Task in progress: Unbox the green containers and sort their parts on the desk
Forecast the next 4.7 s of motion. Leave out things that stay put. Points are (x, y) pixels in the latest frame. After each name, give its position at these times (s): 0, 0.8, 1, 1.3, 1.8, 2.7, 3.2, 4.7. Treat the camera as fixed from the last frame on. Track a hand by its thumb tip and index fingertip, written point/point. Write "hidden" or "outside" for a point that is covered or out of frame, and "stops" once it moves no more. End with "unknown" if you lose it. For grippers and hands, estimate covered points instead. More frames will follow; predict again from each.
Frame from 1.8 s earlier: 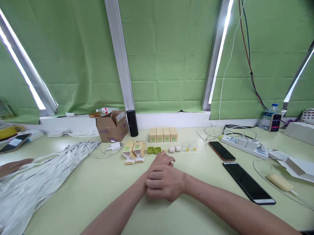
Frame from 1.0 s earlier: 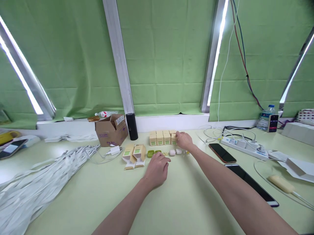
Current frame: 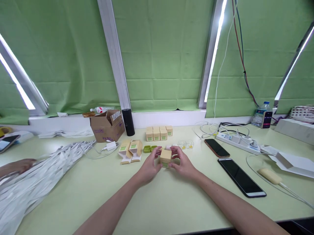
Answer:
left hand: (162, 165)/(162, 149) (157, 161)/(159, 150) (157, 160)/(159, 151) (158, 161)/(160, 152) (163, 166)/(160, 152) (157, 156)/(161, 152) (157, 158)/(164, 153) (165, 164)/(164, 151)
right hand: (170, 164)/(170, 150) (175, 159)/(173, 156) (177, 158)/(173, 154) (171, 165)/(170, 150) (173, 164)/(169, 150) (168, 159)/(166, 146) (169, 162)/(166, 146) (182, 150)/(175, 144)

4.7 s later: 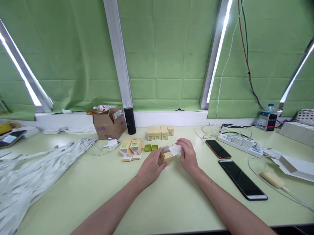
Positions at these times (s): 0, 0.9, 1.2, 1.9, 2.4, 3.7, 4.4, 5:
small tan carton with green label: (168, 155) (165, 157) (166, 158) (163, 154) (156, 142) (164, 151) (168, 145) (167, 146)
green square container cap: hidden (167, 156) (168, 157) (172, 152) (176, 151) (171, 161) stops
clear plastic container shell: hidden hidden hidden (169, 154) (173, 154) (172, 166) stops
left hand: (164, 163)/(165, 150) (164, 163)/(164, 147) (164, 164)/(168, 149) (159, 159)/(166, 148) (154, 149)/(149, 136) (156, 148)/(159, 147) (161, 156)/(161, 145) (163, 156)/(162, 146)
right hand: (182, 150)/(175, 144) (173, 158)/(169, 153) (171, 157)/(171, 158) (174, 147)/(175, 151) (177, 145)/(179, 149) (168, 155)/(167, 152) (172, 150)/(171, 149) (170, 151)/(170, 149)

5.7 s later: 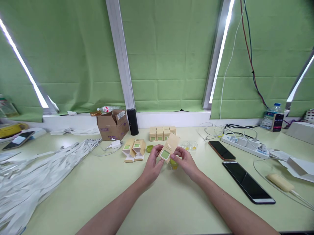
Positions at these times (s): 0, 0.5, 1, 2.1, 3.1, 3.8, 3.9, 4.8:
small tan carton with green label: (169, 149) (169, 149) (170, 148) (170, 151) (172, 154) (172, 159) (171, 159) (135, 163)
left hand: (165, 157)/(164, 148) (168, 163)/(166, 147) (168, 157)/(166, 148) (170, 162)/(165, 148) (166, 155)/(165, 160) (158, 156)/(163, 157) (158, 155)/(163, 158) (131, 166)/(126, 162)

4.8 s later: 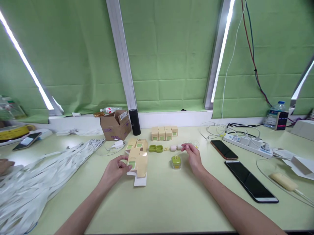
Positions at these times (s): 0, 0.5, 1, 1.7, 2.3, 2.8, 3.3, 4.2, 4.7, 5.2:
green square container cap: (176, 160) (176, 160) (176, 160) (176, 159) (170, 150) (176, 149) (175, 150) (175, 156) (170, 153) (162, 151)
clear plastic container shell: (176, 165) (176, 165) (176, 165) (176, 165) (172, 154) (175, 153) (173, 154) (175, 152) (178, 152) (183, 146)
small white inner bottle: hidden hidden hidden hidden hidden hidden hidden hidden (175, 154) (166, 150)
left hand: (134, 165)/(129, 161) (132, 167)/(129, 163) (136, 157)/(135, 150) (174, 166)/(175, 155) (171, 153)/(168, 151) (168, 149)/(170, 154) (169, 152)/(169, 152) (169, 159)/(173, 161) (166, 151)/(164, 154) (161, 148)/(158, 151)
right hand: (186, 145)/(183, 147) (185, 145)/(182, 147) (186, 144)/(183, 147) (180, 150)/(180, 152) (175, 163)/(175, 152) (180, 150)/(177, 151) (178, 157)/(178, 148) (179, 160)/(176, 150) (178, 159)/(177, 146) (184, 149)/(186, 142)

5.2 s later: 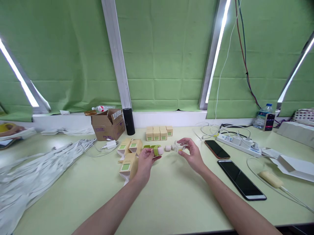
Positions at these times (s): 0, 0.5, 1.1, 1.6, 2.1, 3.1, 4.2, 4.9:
green square container cap: (156, 151) (157, 152) (157, 152) (158, 153) (157, 153) (168, 153) (171, 154) (165, 156)
clear plastic container shell: (178, 147) (194, 148) (192, 150) (190, 151) (191, 151) stops
small white inner bottle: (160, 151) (161, 152) (162, 152) (162, 152) (161, 151) (172, 155) (166, 154) (169, 155)
left hand: (155, 148)/(153, 151) (156, 149)/(153, 152) (157, 150)/(154, 153) (159, 153)/(155, 153) (159, 153)/(156, 152) (167, 155)/(165, 149) (165, 155)/(165, 149) (169, 160)/(168, 150)
right hand: (179, 150)/(181, 142) (198, 153)/(192, 145) (198, 153)/(192, 146) (196, 152)/(193, 146) (177, 151)/(179, 144) (173, 159)/(171, 149) (170, 159)/(169, 150) (171, 159)/(167, 149)

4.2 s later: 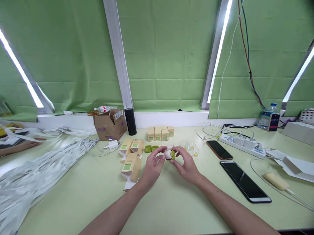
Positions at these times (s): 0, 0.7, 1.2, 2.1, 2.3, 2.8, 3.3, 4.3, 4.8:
green square container cap: (173, 155) (166, 156) (166, 157) (166, 157) (165, 157) (168, 157) (168, 155) (164, 150) (162, 150)
small white inner bottle: (168, 155) (171, 155) (171, 157) (169, 157) (169, 157) (172, 155) (173, 155) (181, 148) (181, 148)
left hand: (167, 156)/(166, 149) (171, 160)/(170, 151) (170, 159)/(171, 153) (166, 158)/(171, 154) (166, 157)/(172, 155) (168, 162)/(170, 152) (169, 159)/(169, 150) (163, 154)/(161, 146) (161, 153)/(159, 145)
right hand: (172, 160)/(171, 150) (173, 159)/(169, 150) (174, 161)/(166, 152) (171, 160)/(166, 153) (171, 160)/(166, 152) (174, 159)/(169, 152) (174, 155)/(171, 152) (179, 151)/(179, 144) (183, 151)/(179, 145)

